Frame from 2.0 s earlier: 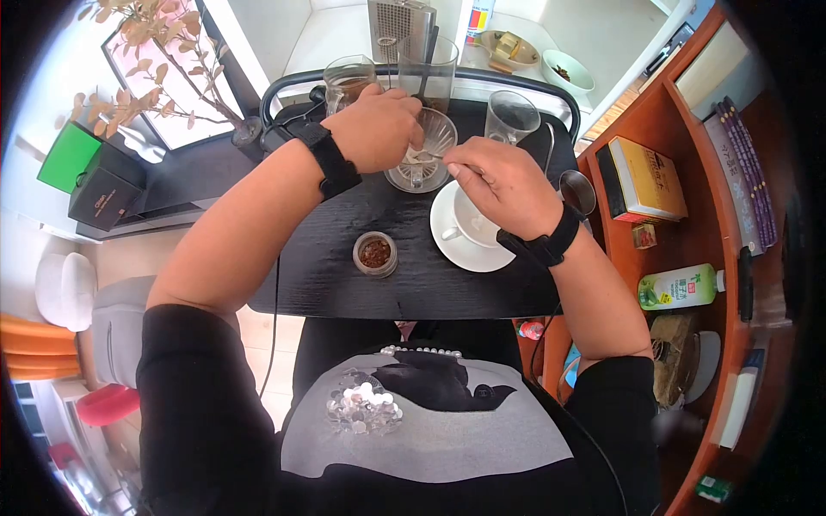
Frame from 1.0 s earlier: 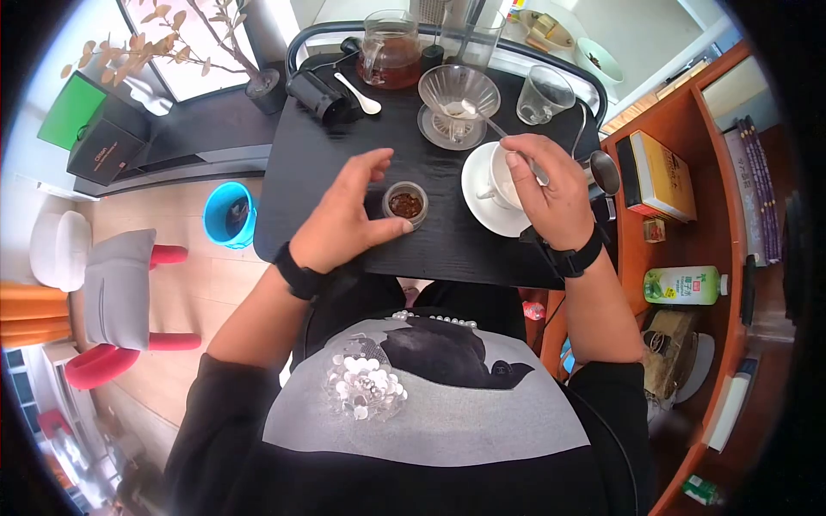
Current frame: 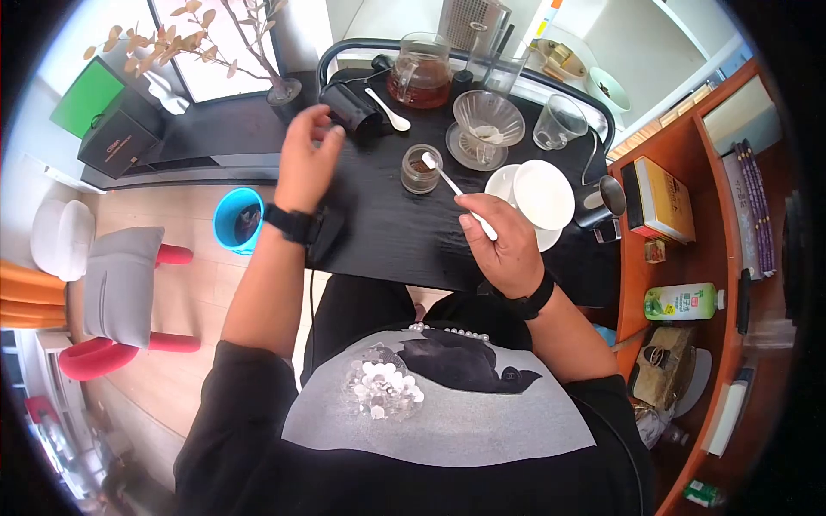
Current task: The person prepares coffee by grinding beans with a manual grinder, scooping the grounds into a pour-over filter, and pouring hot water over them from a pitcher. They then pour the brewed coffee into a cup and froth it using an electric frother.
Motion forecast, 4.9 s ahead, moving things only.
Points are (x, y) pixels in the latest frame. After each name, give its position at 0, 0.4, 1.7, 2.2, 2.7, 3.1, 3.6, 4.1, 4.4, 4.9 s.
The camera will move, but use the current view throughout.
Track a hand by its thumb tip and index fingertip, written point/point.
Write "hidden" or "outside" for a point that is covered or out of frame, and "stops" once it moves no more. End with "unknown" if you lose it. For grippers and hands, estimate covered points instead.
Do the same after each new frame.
long-handled metal spoon: (458, 193) (494, 205) (386, 150) (396, 139) (408, 139) stops
small glass jar of coffee grounds: (421, 169) (421, 169) (421, 169) (421, 169) (428, 167) (447, 223) (445, 225) (448, 226) (442, 236) (445, 224)
black manual coffee grinder: (351, 110) (351, 110) (351, 110) (351, 110) (351, 110) (351, 110) (352, 109) (347, 106) (341, 106) (339, 134)
left hand: (341, 130)/(327, 109) (352, 108)/(334, 90) (374, 165)/(373, 177) (379, 152)/(370, 156) (434, 189)/(433, 138) (453, 238)/(448, 184) (347, 78)/(299, 78) (349, 85)/(332, 93) (335, 75)/(314, 79) (322, 95)/(291, 79)
right hand: (465, 221)/(467, 203) (497, 234)/(497, 219) (449, 264)/(443, 241) (450, 260)/(446, 245) (452, 258)/(449, 239) (432, 255)/(459, 201) (430, 255)/(450, 202) (433, 256)/(451, 204) (429, 265)/(448, 210) (427, 258)/(450, 199)

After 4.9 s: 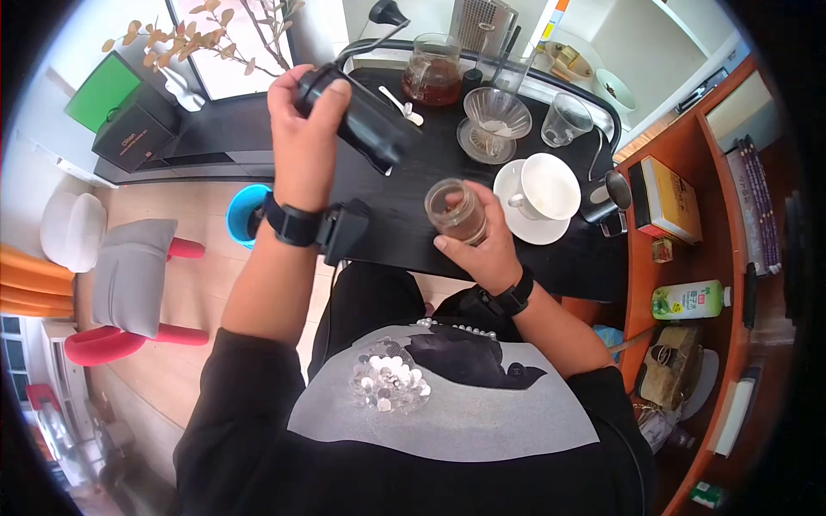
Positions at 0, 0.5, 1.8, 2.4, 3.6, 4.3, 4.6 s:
small glass jar of coffee grounds: (456, 212) (485, 223) (472, 231) (460, 214) (458, 242) (359, 119) (364, 102)
black manual coffee grinder: (356, 121) (427, 166) (409, 176) (413, 170) (428, 186) (341, 78) (353, 65)
left hand: (343, 83)/(313, 70) (417, 145)/(366, 98) (428, 185)/(416, 112) (446, 201)/(379, 74) (481, 234)/(424, 124) (360, 82)/(341, 66) (372, 66)/(353, 57)
right hand: (438, 243)/(461, 187) (463, 244)/(509, 190) (456, 269)/(474, 190) (510, 194)/(457, 178) (497, 197)/(446, 195) (514, 265)/(487, 263) (574, 274)/(555, 268)

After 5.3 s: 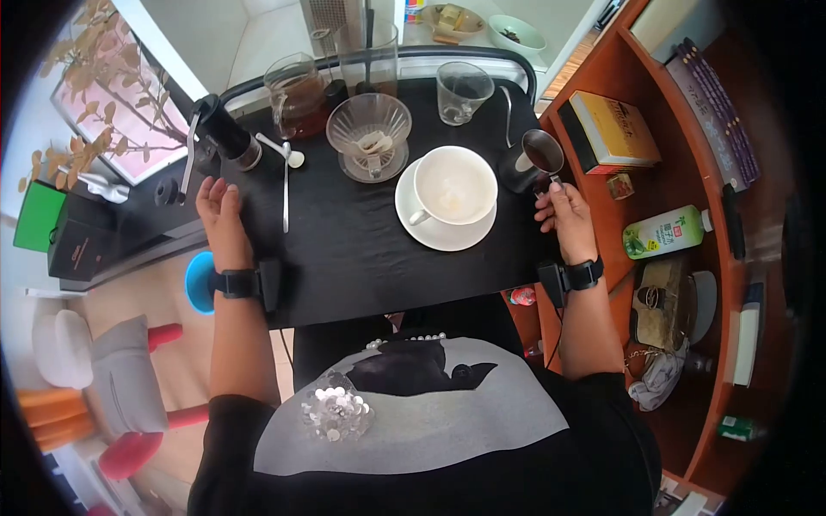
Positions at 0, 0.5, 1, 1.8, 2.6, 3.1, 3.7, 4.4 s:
steel gooseneck pitcher: (533, 160) (562, 174) (544, 154) (489, 143) (550, 192) (577, 213) (605, 210) (610, 162)
clear pour-over dripper: (369, 132) (369, 132) (369, 132) (369, 132) (368, 132) (364, 116) (471, 45) (484, 54)
left hand: (230, 184)/(211, 176) (229, 191)/(232, 185) (226, 186)/(243, 199) (220, 186)/(238, 209) (385, 178)/(369, 181) (358, 153)/(360, 156) (450, 69)/(448, 74) (475, 77)/(473, 90)
right hand: (552, 186)/(545, 195) (608, 200)/(596, 216) (619, 162)/(612, 190) (570, 134)/(575, 165) (615, 203)/(606, 228) (626, 225)/(616, 247) (642, 233)/(630, 247) (652, 184)/(643, 207)

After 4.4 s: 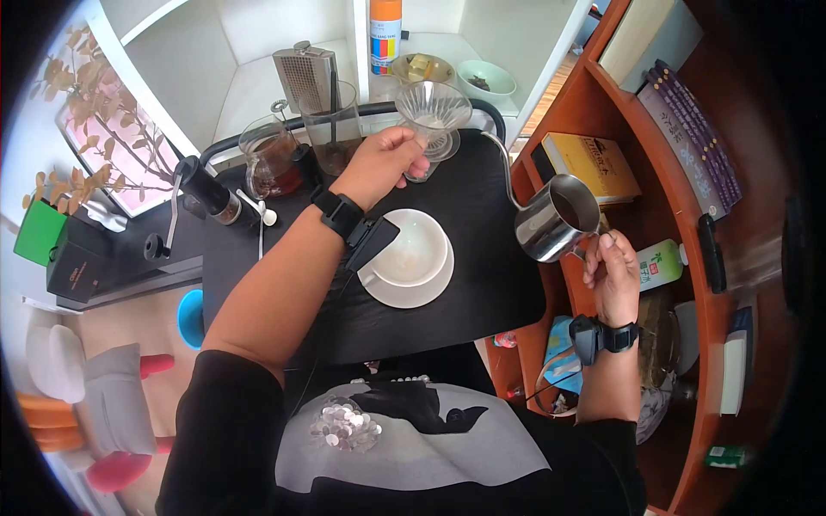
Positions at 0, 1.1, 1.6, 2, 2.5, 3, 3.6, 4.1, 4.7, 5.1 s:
steel gooseneck pitcher: (556, 218) (557, 225) (561, 230) (538, 210) (522, 182) (521, 168) stops
clear pour-over dripper: (432, 115) (402, 143) stops
clear glass mug: (427, 156) (422, 149) (410, 164) (393, 183) stops
left hand: (424, 140)/(425, 151) (416, 171)/(399, 177) (385, 176)/(379, 173) (360, 207)/(357, 201) (235, 250)/(245, 254) (240, 254)/(250, 259) (242, 255)/(252, 260) unknown
right hand: (610, 232)/(601, 256) (609, 241)/(600, 264) (615, 248)/(603, 269) (598, 221)/(592, 249) (580, 177)/(584, 210) (575, 156)/(581, 188) (574, 151)/(587, 186) (573, 153)/(578, 181) (573, 150)/(584, 185) (570, 148)/(583, 186)

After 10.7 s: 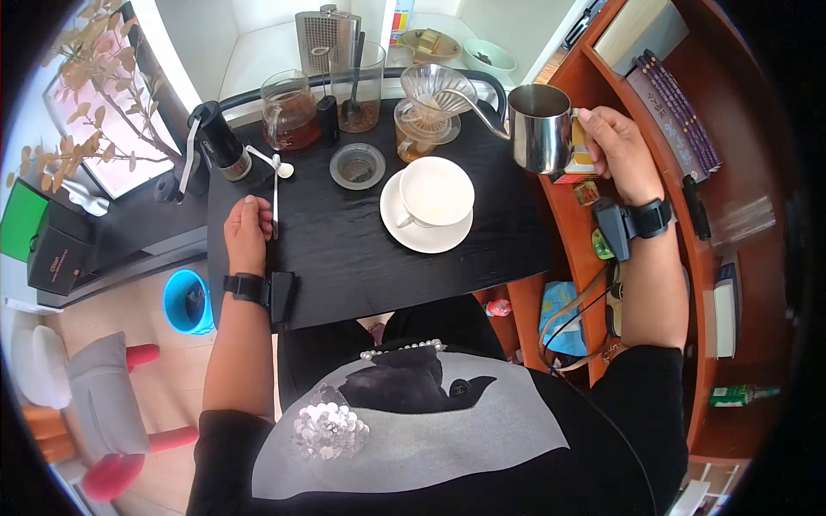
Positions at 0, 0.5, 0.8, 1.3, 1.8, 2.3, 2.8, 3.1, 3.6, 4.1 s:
steel gooseneck pitcher: (541, 129) (524, 177) (520, 177) (506, 170) stops
clear pour-over dripper: (436, 95) (436, 95) (436, 95) (442, 98) (443, 70) (371, 94) (357, 143) stops
white coffee cup: (435, 193) (435, 193) (435, 193) (435, 193) (435, 193) (435, 193) (435, 193) (435, 193) (435, 193) (412, 212)
white saucer: (426, 214) (426, 214) (426, 214) (426, 214) (426, 214) (426, 214) (426, 214) (426, 214) (426, 214) (405, 233)
left hand: (250, 196)/(266, 206) (249, 194)/(265, 206) (290, 171)/(301, 178) (419, 109)/(402, 109) (415, 86)/(413, 93) (342, 118)/(346, 127) (334, 161)/(336, 172) (338, 163)/(336, 167) (372, 231)/(372, 213) (362, 265)/(365, 247)
right hand: (582, 112)/(591, 143) (566, 192)/(556, 211) (548, 194)/(540, 209) (536, 212)/(532, 201) (536, 215)/(528, 210) unknown

